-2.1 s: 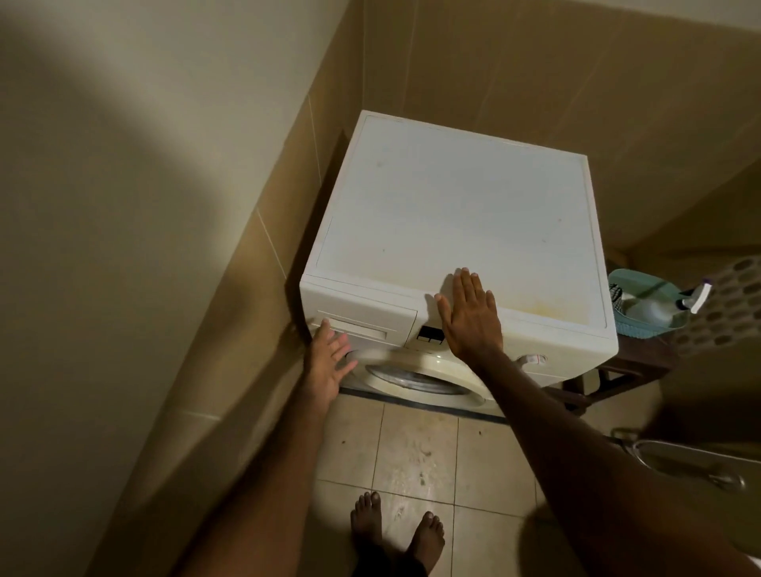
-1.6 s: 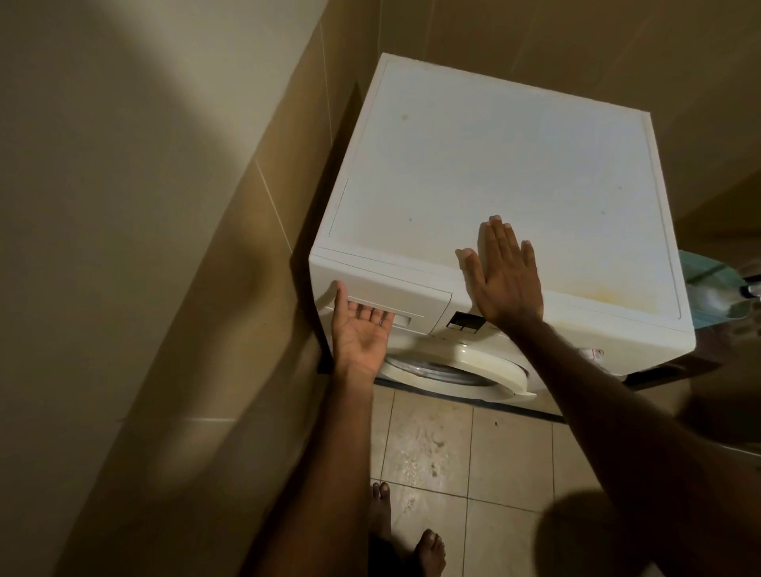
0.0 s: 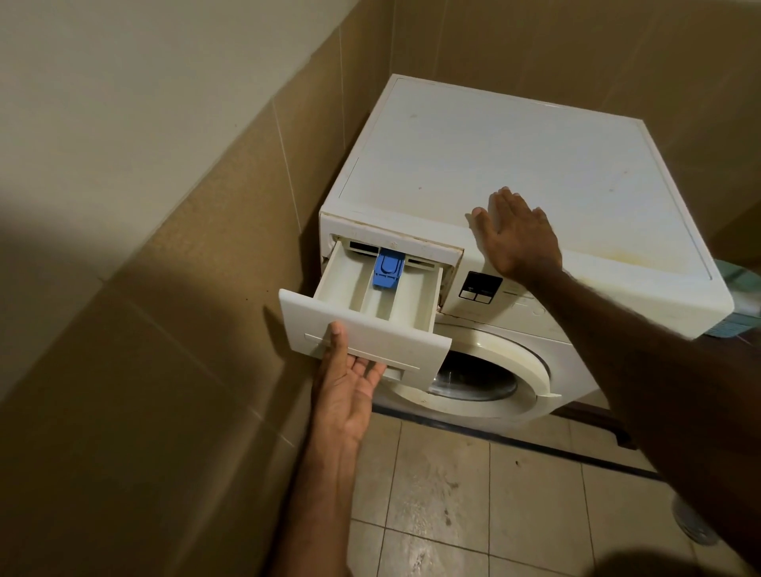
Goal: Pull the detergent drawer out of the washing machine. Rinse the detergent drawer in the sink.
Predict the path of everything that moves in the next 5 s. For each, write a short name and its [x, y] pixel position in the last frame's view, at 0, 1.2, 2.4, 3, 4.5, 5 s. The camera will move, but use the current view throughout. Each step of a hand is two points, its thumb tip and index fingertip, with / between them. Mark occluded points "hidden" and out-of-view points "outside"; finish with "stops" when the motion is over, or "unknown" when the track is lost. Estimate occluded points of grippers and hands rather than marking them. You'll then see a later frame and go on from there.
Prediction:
white detergent drawer with blue insert: [376, 305] [370, 297] [416, 350] outside hidden hidden
left hand: [342, 330]/[344, 324] [335, 310]/[341, 317] [383, 383]/[383, 385] [736, 501]/[685, 482] unknown
right hand: [479, 210]/[498, 197] [386, 270]/[397, 286] [429, 304]/[431, 374] outside unknown

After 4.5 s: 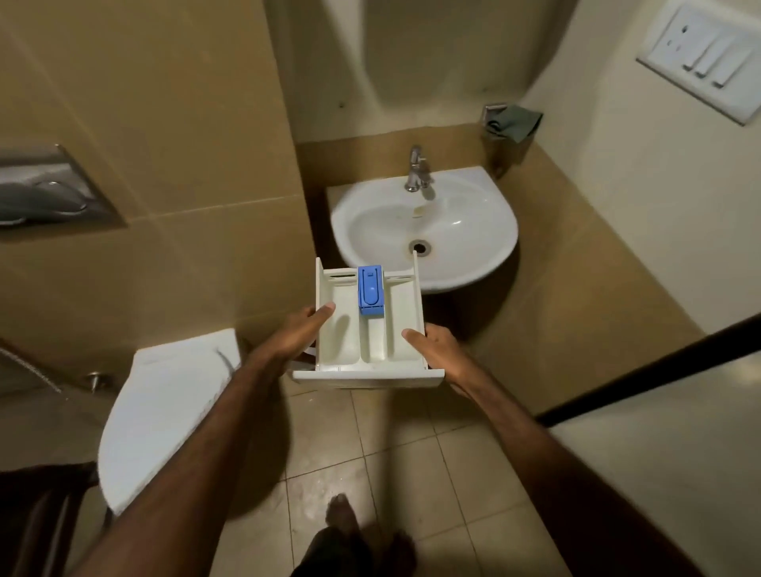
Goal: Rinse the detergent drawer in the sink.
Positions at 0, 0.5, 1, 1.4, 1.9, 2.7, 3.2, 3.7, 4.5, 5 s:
white detergent drawer with blue insert: [370, 327] [411, 260] [404, 228] [425, 210] [425, 213] [421, 209] [423, 211] stops
left hand: [335, 302]/[334, 315] [379, 254]/[380, 266] [397, 238]/[397, 246] [434, 222]/[435, 246] [415, 146]/[422, 132] [431, 158]/[427, 147] [409, 164]/[409, 165] [424, 210]/[432, 209] [417, 218]/[422, 212] [414, 219]/[425, 207]
right hand: [405, 331]/[405, 334] [453, 228]/[439, 250] [435, 205]/[437, 231] [454, 204]/[451, 213] [450, 197]/[446, 210] [445, 195]/[449, 208] [448, 198]/[444, 210] [452, 212]/[446, 211] [447, 218]/[447, 207] [443, 219]/[450, 208]

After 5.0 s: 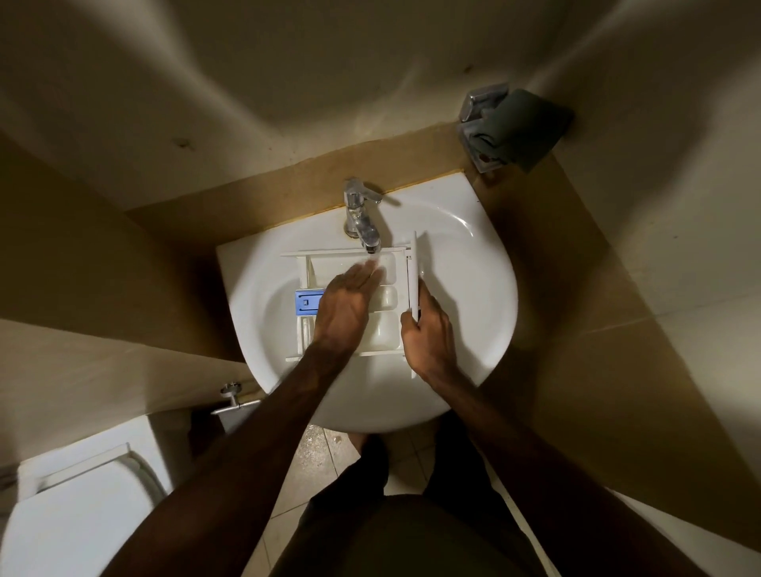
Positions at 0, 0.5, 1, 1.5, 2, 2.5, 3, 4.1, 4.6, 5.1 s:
white detergent drawer with blue insert: [376, 302] [364, 301] [384, 301] [385, 302] [376, 312] [383, 308] [384, 308] [401, 301] [397, 301] [393, 307]
left hand: [362, 299]/[377, 275] [342, 297]/[340, 291] [365, 303]/[377, 279] [380, 292]/[392, 280] [366, 270]/[356, 264] [377, 265]/[362, 267] [388, 256]/[361, 264] [383, 260]/[361, 266] [391, 246]/[363, 263] [370, 264]/[365, 280]
right hand: [405, 315]/[417, 277] [404, 315]/[421, 278] [405, 315]/[421, 279] [409, 312]/[422, 278] [423, 294]/[414, 289] [430, 290]/[418, 291] [431, 288]/[417, 286] [453, 286]/[451, 293] [443, 283]/[433, 269] [437, 287]/[425, 270]

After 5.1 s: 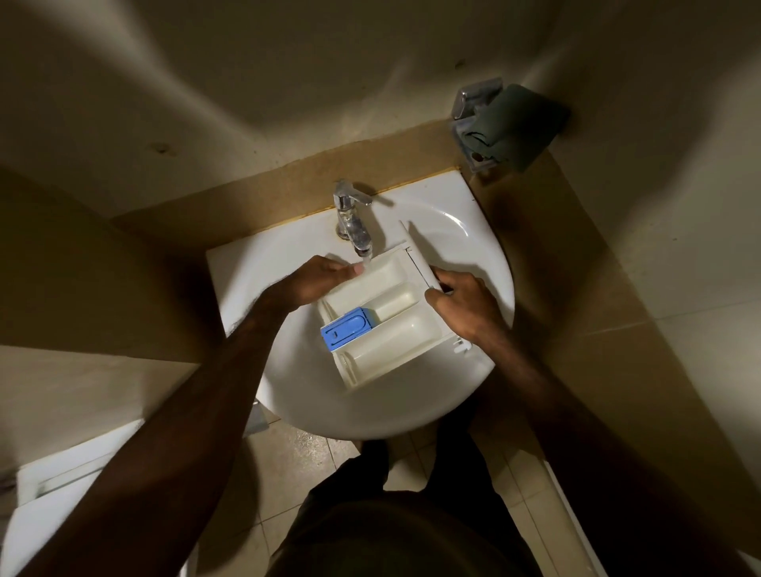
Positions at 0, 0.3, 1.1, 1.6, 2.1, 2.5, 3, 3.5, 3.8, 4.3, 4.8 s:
white detergent drawer with blue insert: [385, 312] [398, 298] [422, 299] [426, 297] [423, 291] [408, 288] [403, 284] [397, 286] [399, 285] [386, 310] [389, 315]
left hand: [362, 267]/[357, 283] [365, 265]/[350, 264] [356, 275]/[353, 284] [355, 262]/[362, 278] [357, 269]/[361, 266] [353, 262]/[352, 258] [341, 261]/[341, 255] [330, 266]/[340, 255] [338, 269]/[338, 274] [340, 266]/[343, 284] [372, 258]/[348, 266]
right hand: [430, 291]/[417, 273] [448, 282]/[442, 289] [464, 269]/[468, 283] [474, 251]/[475, 275] [481, 267]/[477, 285] [465, 283]/[455, 288] [460, 291]/[450, 291] [453, 293]/[445, 279] [452, 296]/[451, 274] [454, 271]/[463, 271] [459, 324]/[451, 332]

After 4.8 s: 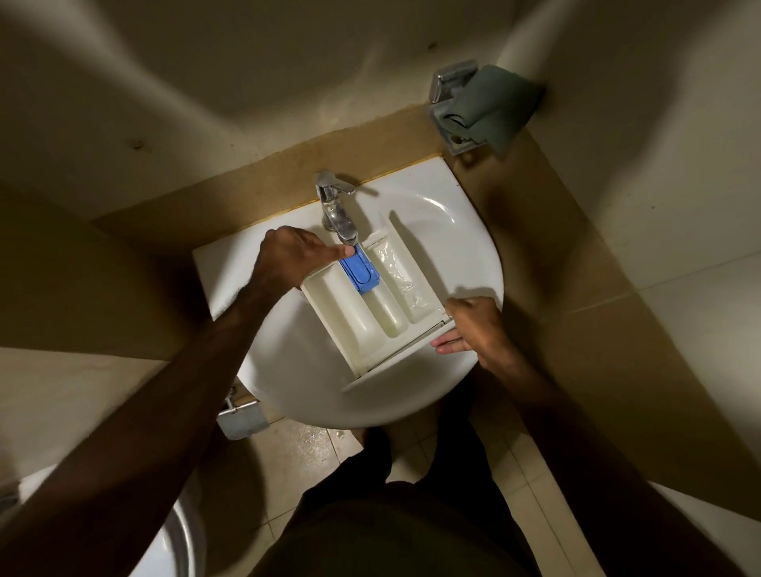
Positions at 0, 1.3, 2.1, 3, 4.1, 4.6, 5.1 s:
left hand: [357, 246]/[335, 256] [372, 327]/[375, 314] [363, 338]/[368, 326] [436, 303]/[380, 294] [416, 317]/[382, 300] [413, 315]/[382, 300] [403, 317]/[387, 306]

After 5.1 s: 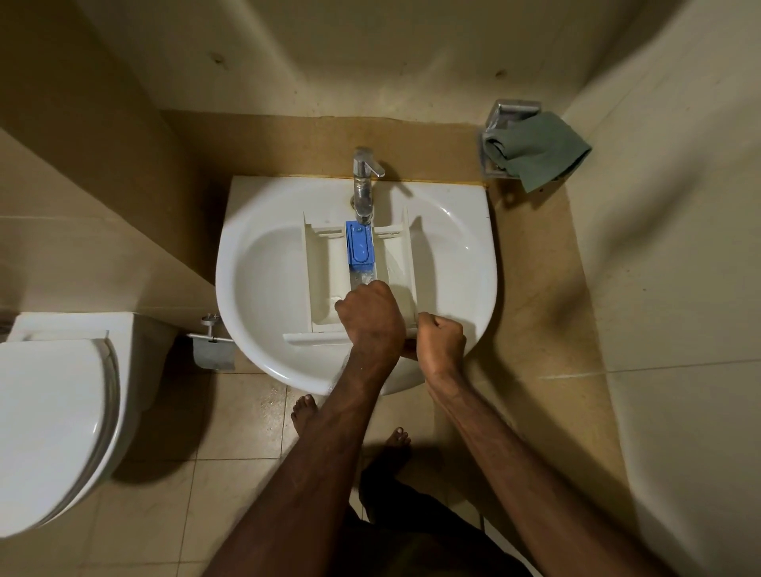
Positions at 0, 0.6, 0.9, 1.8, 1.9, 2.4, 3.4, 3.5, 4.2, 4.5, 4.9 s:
white detergent drawer with blue insert: [360, 280] [361, 280] [359, 280] [386, 289] [385, 283] [377, 285] [383, 287] [382, 285] [377, 278] [372, 278] [370, 277]
left hand: [379, 306]/[371, 291] [378, 300]/[368, 272] [377, 300]/[370, 294] [332, 252]/[330, 249] [341, 238]/[339, 238] [363, 228]/[349, 244] [364, 234]/[367, 243] [366, 239]/[364, 242] [354, 230]/[339, 241] [338, 261]/[338, 241] [338, 229]/[325, 256]
right hand: [425, 318]/[410, 323] [413, 278]/[419, 308] [393, 264]/[398, 277] [429, 289]/[424, 286] [427, 286]/[425, 283] [414, 281]/[423, 275] [420, 284]/[428, 279] [419, 283]/[425, 279] [414, 276]/[411, 274] stops

